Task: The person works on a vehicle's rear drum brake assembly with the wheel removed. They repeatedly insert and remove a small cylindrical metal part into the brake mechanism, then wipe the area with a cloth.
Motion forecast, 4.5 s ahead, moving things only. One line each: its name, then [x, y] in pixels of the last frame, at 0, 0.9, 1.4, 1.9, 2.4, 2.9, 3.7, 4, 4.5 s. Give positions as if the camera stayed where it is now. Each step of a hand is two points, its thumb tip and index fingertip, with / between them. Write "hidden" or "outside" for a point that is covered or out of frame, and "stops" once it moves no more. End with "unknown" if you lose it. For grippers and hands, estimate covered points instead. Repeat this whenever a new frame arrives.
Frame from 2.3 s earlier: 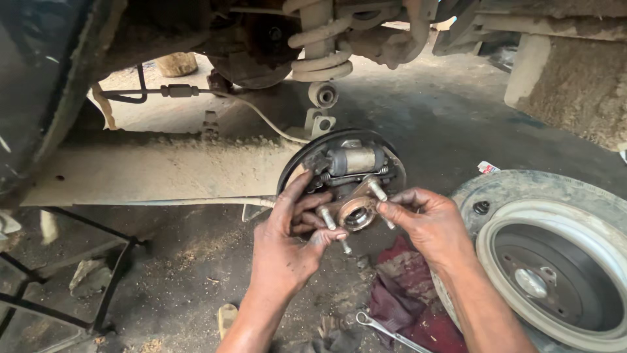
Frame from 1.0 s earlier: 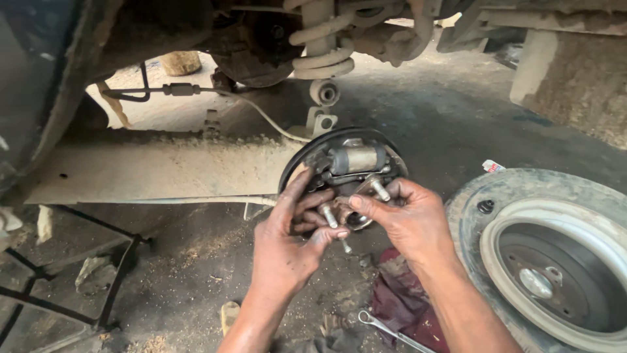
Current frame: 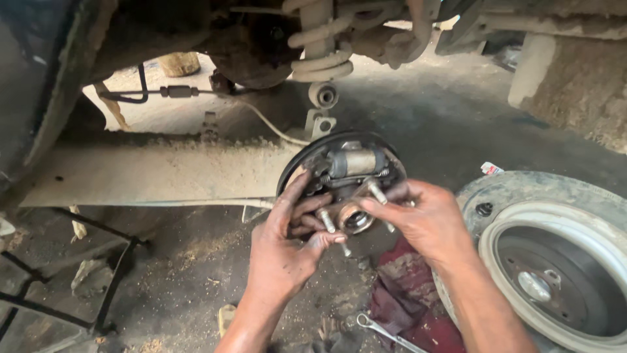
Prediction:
small piece of sandpaper: [357, 200] [372, 208] [381, 197] [346, 213] [352, 217] [372, 205] [367, 203] [363, 204] [370, 203]
left hand: [335, 232]/[308, 172] [343, 232]/[325, 180] [332, 239]/[333, 192] [325, 223]/[330, 197] [330, 218]/[336, 182] [336, 269]/[327, 174] [327, 254]/[326, 179] stops
right hand: [374, 210]/[385, 210] [388, 217]/[395, 220] [391, 207]/[388, 190] [350, 220]/[354, 213] [350, 226]/[353, 217] [373, 211]/[375, 200] [369, 209]/[372, 203] [366, 210]/[370, 203] [374, 209]/[375, 210]

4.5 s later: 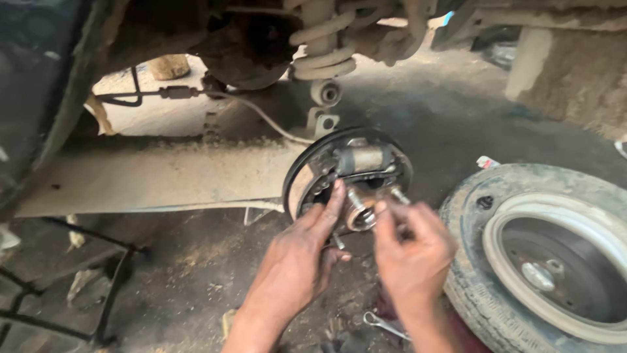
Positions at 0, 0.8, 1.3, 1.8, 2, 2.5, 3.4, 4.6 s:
small piece of sandpaper: [379, 201] [380, 205] [353, 217] [370, 207] [376, 203] [379, 203] [376, 204] hidden
right hand: [384, 207]/[385, 208] [384, 207]/[386, 209] [354, 223]/[358, 218] [356, 224]/[361, 223] [377, 210]/[377, 213] [381, 209]/[380, 217] [378, 207]/[378, 214] [366, 218]/[370, 220]

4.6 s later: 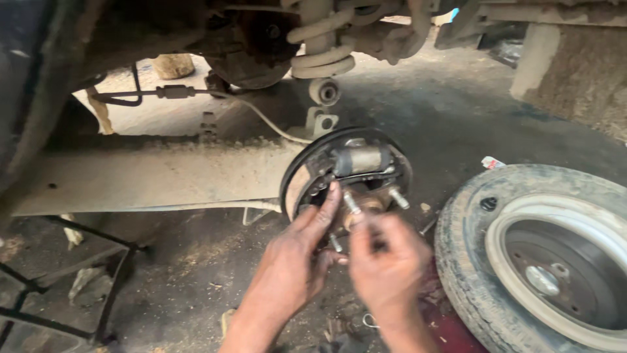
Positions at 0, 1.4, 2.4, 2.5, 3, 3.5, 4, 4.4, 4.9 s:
small piece of sandpaper: hidden hidden [346, 213] [346, 212] [348, 211] [381, 206] hidden hidden hidden
left hand: [337, 256]/[338, 182] [332, 257]/[339, 184] [333, 228]/[340, 199] [329, 230]/[335, 201] [332, 230]/[340, 201] [324, 236]/[330, 211] [329, 239]/[334, 215] [321, 241]/[333, 215] [328, 242]/[333, 216]
right hand: [362, 219]/[366, 220] [365, 217]/[369, 221] [347, 221]/[354, 219] [368, 212]/[371, 212] [349, 220]/[356, 221] [380, 203]/[383, 208] [363, 215]/[368, 215] [351, 219]/[358, 225] [343, 226]/[352, 233]

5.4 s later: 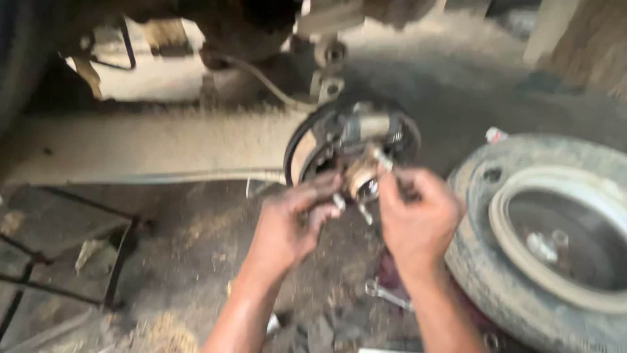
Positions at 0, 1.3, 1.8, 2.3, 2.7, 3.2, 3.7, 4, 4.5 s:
four-stud wheel hub: [363, 183] [364, 175] [364, 182] [360, 179] [360, 179] [355, 179] [357, 180] [354, 174] [350, 180]
grey cloth rag: [328, 329] [328, 329] [328, 329] [310, 335] [378, 302] [390, 190] [388, 187] [375, 186] [379, 184]
left hand: [332, 210]/[336, 185] [329, 213]/[338, 187] [328, 210]/[336, 182] [306, 226]/[309, 215] [336, 272]/[345, 259] [337, 218]/[333, 189] [335, 216]/[329, 181] [332, 218]/[321, 171] [343, 229]/[328, 170]
right hand: [386, 169]/[390, 175] [356, 189]/[360, 191] [342, 234]/[349, 229] [338, 298]/[337, 289] [386, 250]/[377, 245] [371, 206]/[379, 193] [367, 190]/[383, 193] [350, 210]/[360, 208] [361, 209]/[371, 215]

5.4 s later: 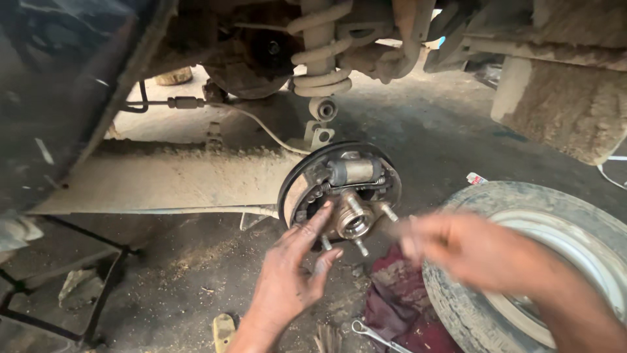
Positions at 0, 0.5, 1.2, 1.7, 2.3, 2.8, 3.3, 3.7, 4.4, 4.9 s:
small piece of sandpaper: [396, 229] [374, 213] [375, 209] [375, 213] [367, 204] [349, 209] [346, 205] [402, 198] [376, 208] [350, 209]
left hand: [339, 255]/[328, 204] [345, 257]/[332, 204] [346, 255]/[330, 201] [345, 253]/[328, 196] [347, 250]/[326, 193] [343, 248]/[324, 189] [345, 248]/[326, 190] [345, 247]/[321, 188] stops
right hand: [418, 247]/[393, 239] [381, 217]/[376, 211] [382, 213]/[385, 206] [375, 218]/[380, 208] [372, 211]/[377, 201] [362, 220]/[374, 209] [361, 216]/[374, 203] [409, 208]/[399, 199] [381, 214]/[387, 210] [360, 218]/[376, 210]

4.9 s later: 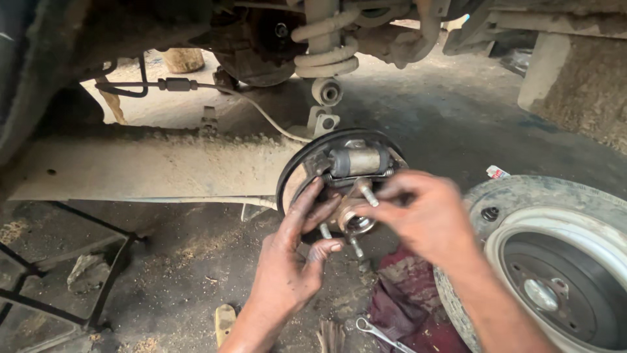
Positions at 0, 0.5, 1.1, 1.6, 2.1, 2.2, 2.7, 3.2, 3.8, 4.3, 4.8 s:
small piece of sandpaper: [352, 205] [354, 204] [365, 207] [343, 204] [379, 206] [372, 203] [344, 204] [354, 205] [421, 201] [385, 214] [354, 201]
left hand: [340, 243]/[316, 180] [342, 244]/[314, 180] [341, 244]/[315, 177] [341, 242]/[313, 176] [339, 242]/[308, 175] [338, 243]/[307, 174] [340, 245]/[306, 174] [340, 243]/[304, 171] [341, 240]/[316, 185] [337, 233]/[317, 204] [345, 231]/[326, 198]
right hand: [361, 215]/[380, 206] [365, 209]/[383, 208] [376, 217]/[396, 213] [351, 209]/[375, 208] [380, 209]/[397, 212] [376, 204]/[393, 209] [353, 209]/[378, 209] [364, 216]/[384, 212] [430, 206]/[432, 207] [395, 216]/[392, 211] [366, 210]/[386, 194]

